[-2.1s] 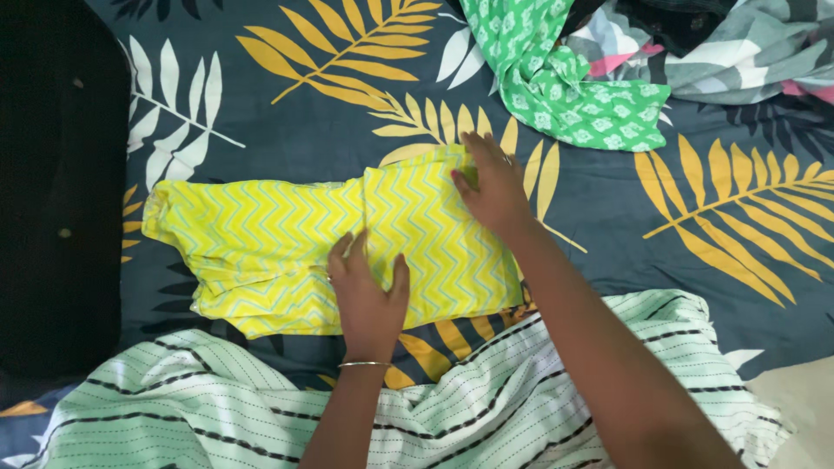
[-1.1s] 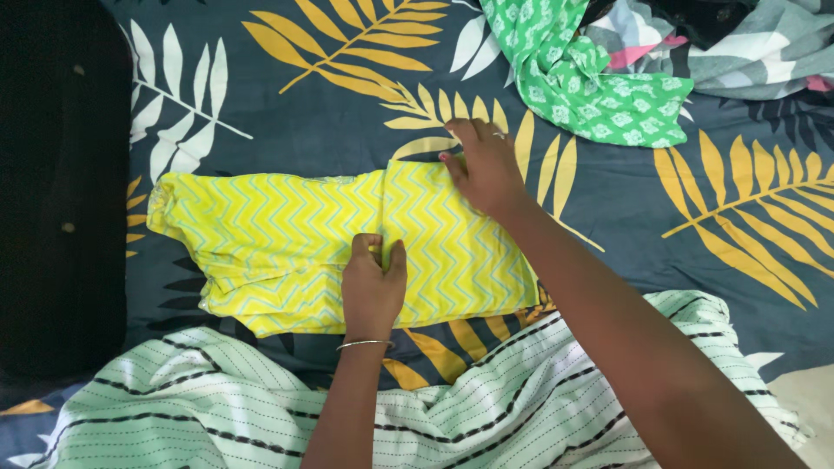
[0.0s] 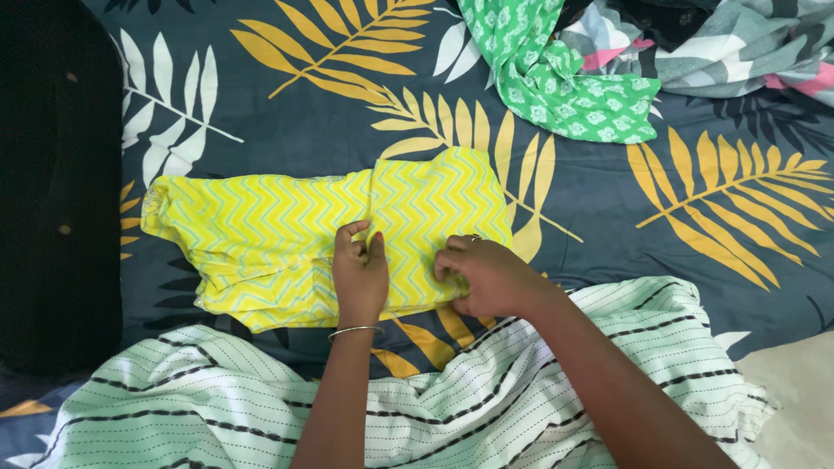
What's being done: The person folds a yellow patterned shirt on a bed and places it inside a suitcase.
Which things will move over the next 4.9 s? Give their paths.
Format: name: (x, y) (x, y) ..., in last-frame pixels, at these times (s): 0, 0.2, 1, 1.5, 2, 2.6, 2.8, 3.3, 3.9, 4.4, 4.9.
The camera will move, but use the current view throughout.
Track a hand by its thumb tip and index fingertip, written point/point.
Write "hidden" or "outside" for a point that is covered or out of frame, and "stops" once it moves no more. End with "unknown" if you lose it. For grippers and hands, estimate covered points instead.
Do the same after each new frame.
left hand: (381, 237)/(370, 227) (382, 237)/(370, 228) (458, 274)/(453, 269) (484, 312)/(487, 302) (461, 311)/(465, 293) (425, 292)/(403, 228) (433, 305)/(401, 227) (437, 318)/(400, 228) stops
right hand: (457, 309)/(448, 280) (469, 277)/(463, 262) (462, 275)/(469, 271) (469, 219)/(472, 215) (488, 193)/(490, 186) (427, 237)/(442, 185) (446, 220)/(469, 174) (411, 273)/(413, 208) (438, 221)/(465, 172) (426, 218)/(455, 164) (414, 242)/(423, 191)

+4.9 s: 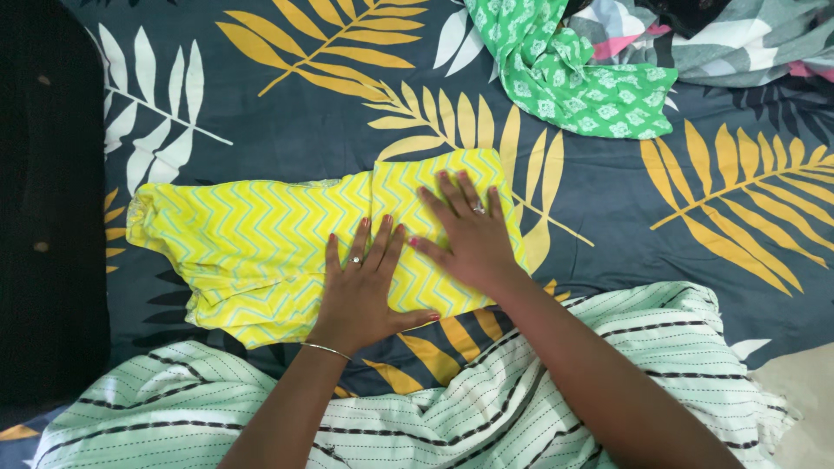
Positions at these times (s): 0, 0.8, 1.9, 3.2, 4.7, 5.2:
yellow zigzag-patterned shirt: (326, 248) (326, 248) (336, 246) (435, 228) stops
left hand: (439, 318)/(398, 227) (448, 296)/(415, 232) (458, 326)/(436, 245) (417, 284)/(374, 221) (301, 316)/(291, 313) (337, 296)/(331, 264)
right hand: (414, 244)/(423, 190) (484, 187)/(520, 164) (478, 250)/(489, 168) (564, 207)/(587, 193) (566, 193)/(594, 178) (565, 210)/(598, 200)

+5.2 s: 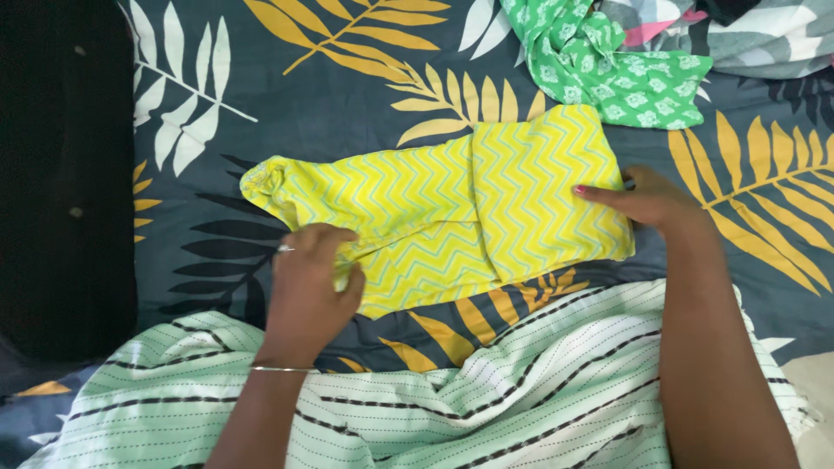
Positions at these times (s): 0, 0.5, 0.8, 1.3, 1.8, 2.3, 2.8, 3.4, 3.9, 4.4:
yellow zigzag-patterned shirt: (450, 211) (462, 206) (442, 212) (364, 224) (364, 225) (389, 186) (433, 251) (431, 229) (431, 241) (426, 237)
left hand: (357, 272)/(351, 240) (257, 196)/(266, 191) (243, 200)/(260, 193) (259, 204)/(289, 202) (265, 208)/(294, 204) (237, 189)/(298, 167) (326, 198)/(330, 197) (342, 198)/(336, 193) (367, 271)/(366, 281) (367, 260)/(366, 244)
right hand: (582, 196)/(615, 187) (596, 178)/(601, 151) (509, 155)/(520, 97) (306, 336)/(278, 271) (350, 280)/(308, 225) (384, 210)/(386, 182) (540, 194)/(580, 157) (504, 165)/(506, 162) (477, 228)/(493, 232) (494, 196)/(488, 195)

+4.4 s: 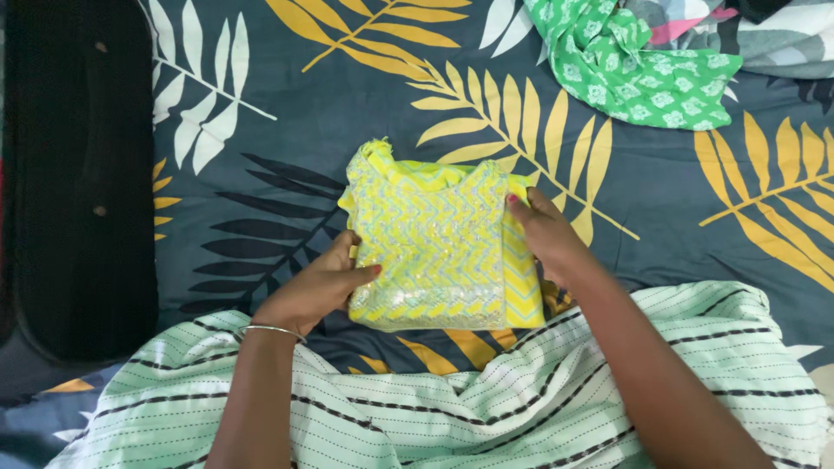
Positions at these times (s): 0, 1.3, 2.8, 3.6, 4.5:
left hand: (381, 265)/(379, 249) (363, 243)/(338, 230) (384, 249)/(382, 243) (489, 309)/(468, 289) (485, 323)/(472, 300)
right hand: (511, 200)/(504, 199) (520, 194)/(545, 182) (486, 218)/(492, 210) (497, 190)/(507, 186) (514, 177)/(519, 174)

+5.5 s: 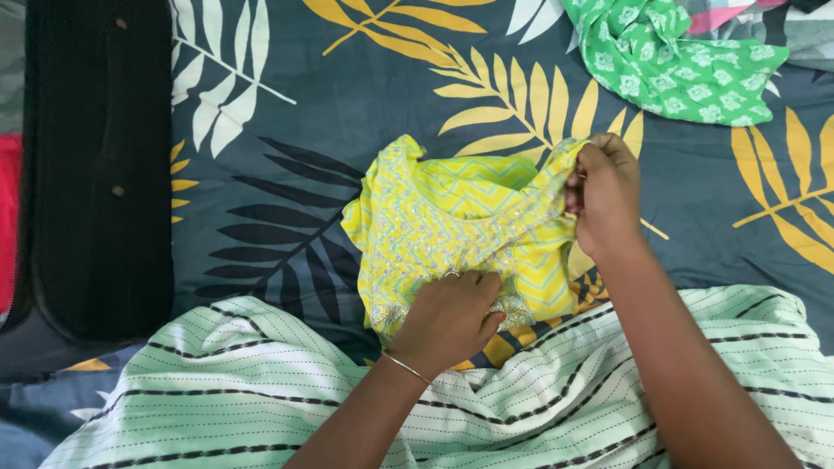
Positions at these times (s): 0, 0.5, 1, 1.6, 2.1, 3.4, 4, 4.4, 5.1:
left hand: (503, 320)/(493, 287) (422, 220)/(410, 213) (379, 205)/(359, 202) (360, 230)/(365, 245) (365, 246)/(351, 215) (399, 290)/(387, 291) (339, 293)/(321, 292) (365, 314)/(357, 297) (354, 262)/(345, 267)
right hand: (578, 150)/(585, 153) (545, 151)/(552, 144) (518, 181)/(525, 140) (517, 185)/(537, 193) (521, 180)/(537, 184) (554, 256)/(563, 236) (585, 221)/(582, 238) (566, 229)/(558, 246) (566, 228)/(567, 241)

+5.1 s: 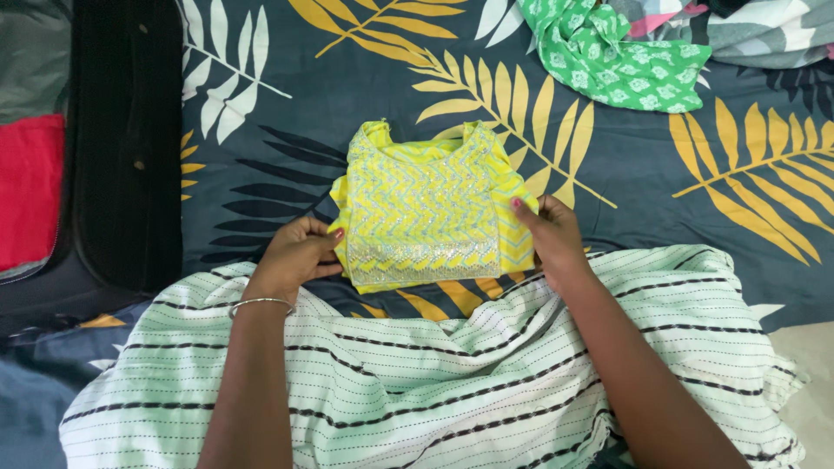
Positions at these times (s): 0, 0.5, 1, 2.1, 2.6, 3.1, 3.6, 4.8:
yellow zigzag-patterned shirt: (430, 208) (432, 209) (433, 213) (434, 232) (431, 236) (441, 221) (437, 232) (433, 230)
left hand: (343, 230)/(336, 236) (357, 227)/(353, 235) (343, 220)/(324, 213) (387, 245)/(386, 228) (378, 234)/(376, 229) (377, 226)/(379, 218) (375, 227)/(370, 230) (350, 219)/(352, 221)
right hand: (515, 201)/(518, 213) (512, 206)/(512, 207) (514, 200)/(530, 189) (490, 243)/(481, 220) (487, 237)/(489, 207) (508, 224)/(504, 191) (492, 216)/(499, 207) (502, 199)/(504, 213)

